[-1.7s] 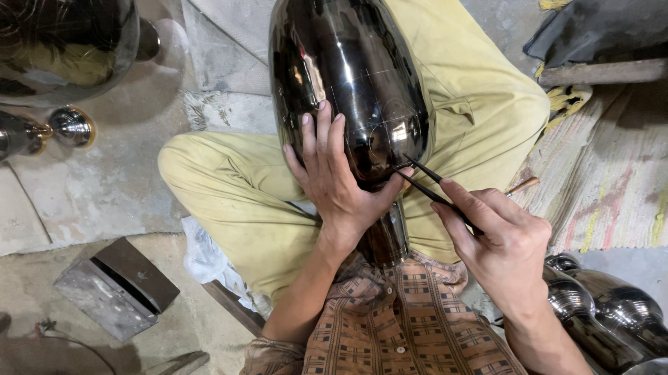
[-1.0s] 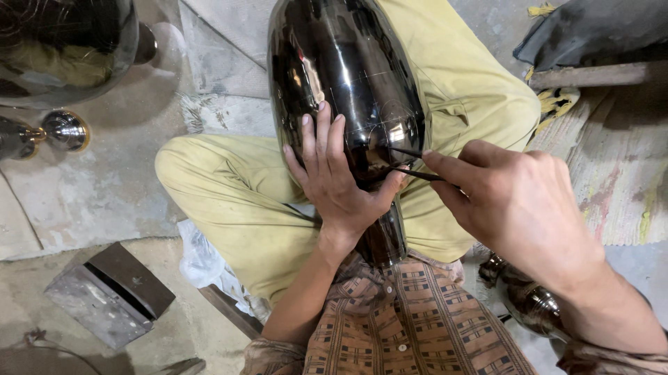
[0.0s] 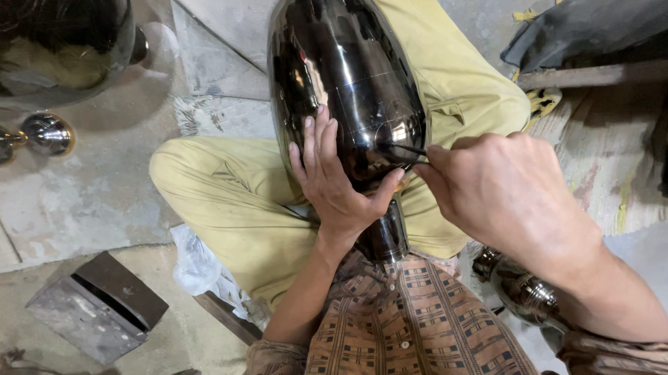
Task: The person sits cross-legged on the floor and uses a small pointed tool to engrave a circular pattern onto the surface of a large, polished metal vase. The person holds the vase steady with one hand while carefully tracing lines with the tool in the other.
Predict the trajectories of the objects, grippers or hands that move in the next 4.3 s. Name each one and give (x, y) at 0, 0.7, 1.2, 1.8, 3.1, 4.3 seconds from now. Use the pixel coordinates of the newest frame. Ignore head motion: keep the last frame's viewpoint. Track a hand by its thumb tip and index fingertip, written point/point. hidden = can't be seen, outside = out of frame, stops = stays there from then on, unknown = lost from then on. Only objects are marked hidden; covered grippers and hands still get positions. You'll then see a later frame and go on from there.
large dark polished metal vase: (350, 94) (335, 99) (341, 97) (348, 96) (354, 94) (356, 99)
black two-pronged divider compass: (420, 156) (412, 165) (413, 166) (437, 158) hidden (446, 109)
right hand: (422, 174)/(449, 173) (412, 178)/(400, 153) (409, 175)/(400, 153) (446, 166)/(441, 151) (447, 138)/(479, 134) (437, 109)/(430, 117)

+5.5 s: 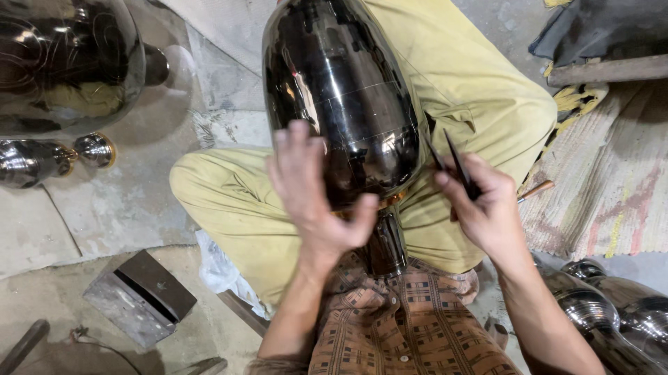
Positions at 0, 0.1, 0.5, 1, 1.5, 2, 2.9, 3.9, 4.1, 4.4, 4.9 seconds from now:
large dark polished metal vase: (342, 106) (340, 108) (342, 105) (341, 105) (342, 103) (340, 103) (331, 108) (316, 108) (317, 109) (318, 106) (331, 108)
black two-pronged divider compass: (456, 169) (451, 189) (444, 203) (442, 203) (441, 202) (427, 180) (409, 182) (382, 174) (381, 174) (387, 171) (389, 162)
left hand: (368, 193)/(313, 140) (400, 184)/(340, 131) (398, 180)/(341, 128) (399, 180)/(339, 130) (398, 180)/(337, 129) (397, 180)/(338, 126) (381, 176)/(330, 132) (379, 177)/(310, 142) (379, 176)/(308, 142) (380, 175)/(308, 140) (383, 180)/(339, 134)
right hand: (438, 177)/(436, 161) (430, 200)/(435, 190) (436, 216)/(450, 188) (439, 217)/(446, 186) (436, 214)/(443, 184) (435, 200)/(433, 173) (410, 193)/(426, 181) (398, 178)/(412, 209) (391, 181)/(410, 209) (387, 185)/(419, 205) (430, 141)/(437, 154)

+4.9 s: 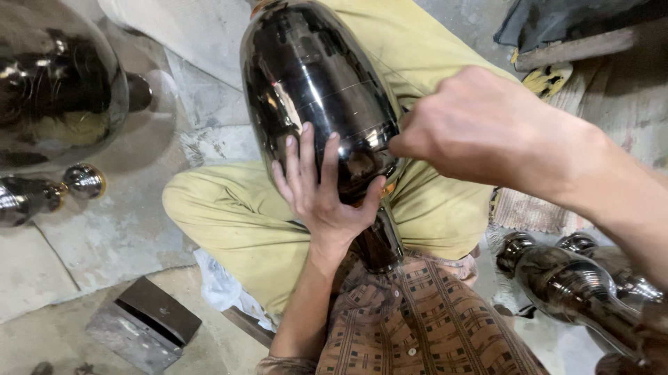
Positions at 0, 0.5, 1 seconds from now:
black two-pronged divider compass: (383, 153) (384, 144) (385, 135)
right hand: (420, 130)/(429, 142) (420, 133)/(424, 135) (435, 130)/(421, 129)

